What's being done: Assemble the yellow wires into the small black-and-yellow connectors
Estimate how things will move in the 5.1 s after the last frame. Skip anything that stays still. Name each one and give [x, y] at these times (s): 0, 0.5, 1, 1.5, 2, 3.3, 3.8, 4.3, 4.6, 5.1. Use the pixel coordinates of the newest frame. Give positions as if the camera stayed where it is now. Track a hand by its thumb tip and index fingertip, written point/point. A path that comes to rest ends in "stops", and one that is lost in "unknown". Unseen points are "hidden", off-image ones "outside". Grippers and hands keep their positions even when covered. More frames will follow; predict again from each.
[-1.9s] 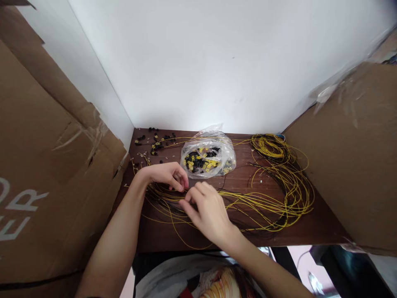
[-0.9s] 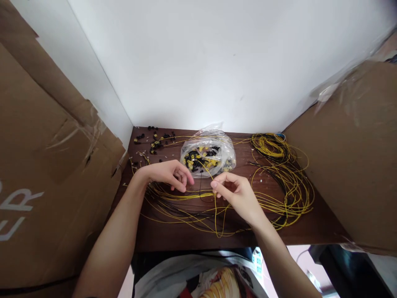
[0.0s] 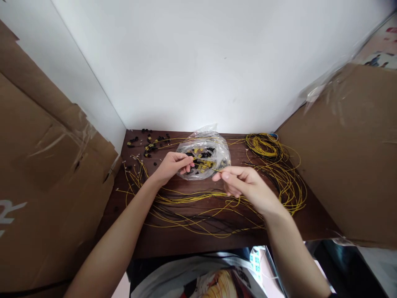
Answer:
single yellow wire: [217, 171] [249, 150] [245, 157] [226, 176] [224, 176] [215, 160] [234, 189] [209, 202] [204, 208] [216, 200]
left hand: [195, 158]/[193, 168] [151, 131]/[154, 144] [145, 133]/[146, 142] [218, 172]/[222, 159] [213, 167]/[218, 173] [154, 129]/[157, 138] [187, 164]/[191, 173] [194, 173]/[197, 183] [194, 169]/[198, 177] [195, 168]/[198, 175]
right hand: [223, 174]/[212, 178] [311, 161]/[298, 170] [327, 152]/[316, 154] [233, 179]/[231, 186] [231, 182]/[227, 186] [267, 179]/[265, 177] [309, 164]/[314, 172] [219, 184]/[216, 187] [208, 202]/[207, 208] [224, 157]/[223, 162]

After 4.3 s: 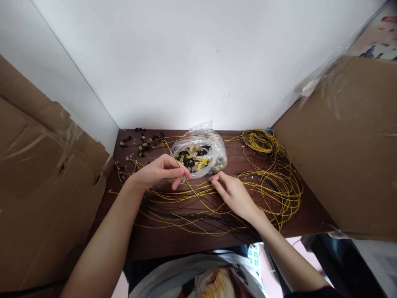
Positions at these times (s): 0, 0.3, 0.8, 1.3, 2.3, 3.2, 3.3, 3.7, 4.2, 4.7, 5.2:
single yellow wire: [203, 201] [198, 208] [211, 199] [205, 199] [207, 201] stops
left hand: [187, 172]/[191, 182] [187, 168]/[192, 176] [188, 167]/[192, 174] [198, 166]/[198, 166] [198, 164]/[197, 166] [198, 164]/[198, 165] [198, 164]/[199, 164] [196, 163]/[197, 162] [198, 163]/[198, 163] [198, 164]/[200, 160] [197, 163]/[197, 164]
right hand: [214, 182]/[212, 185] [203, 201]/[202, 207] [218, 155]/[217, 160] [205, 161]/[204, 162] [203, 166]/[199, 165] [204, 165]/[201, 166] [204, 165]/[202, 167] [203, 164]/[202, 167] [202, 165]/[201, 167] stops

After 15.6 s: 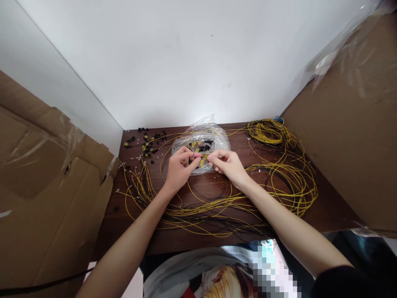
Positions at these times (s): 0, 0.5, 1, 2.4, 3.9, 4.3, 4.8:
left hand: [201, 159]/[203, 155] [202, 159]/[204, 156] [202, 160]/[204, 159] [205, 163]/[206, 161] [203, 161]/[203, 164] stops

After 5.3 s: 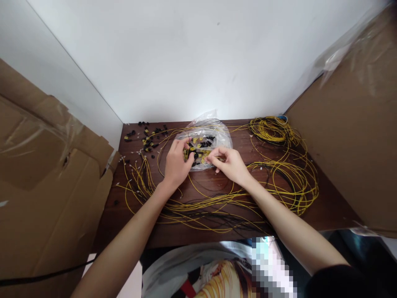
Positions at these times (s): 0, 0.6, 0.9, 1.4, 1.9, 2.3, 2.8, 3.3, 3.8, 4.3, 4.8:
small black-and-yellow connector: hidden hidden hidden hidden hidden [199, 165] [205, 155] [206, 158] [203, 157] stops
left hand: [191, 154]/[193, 139] [182, 150]/[161, 122] [186, 148]/[161, 124] [186, 146]/[183, 136] [200, 159]/[201, 160] [201, 166]/[200, 163] [204, 159]/[205, 157] [206, 161]/[208, 158] [205, 159]/[201, 151] [206, 161]/[200, 151] [206, 159]/[202, 155]

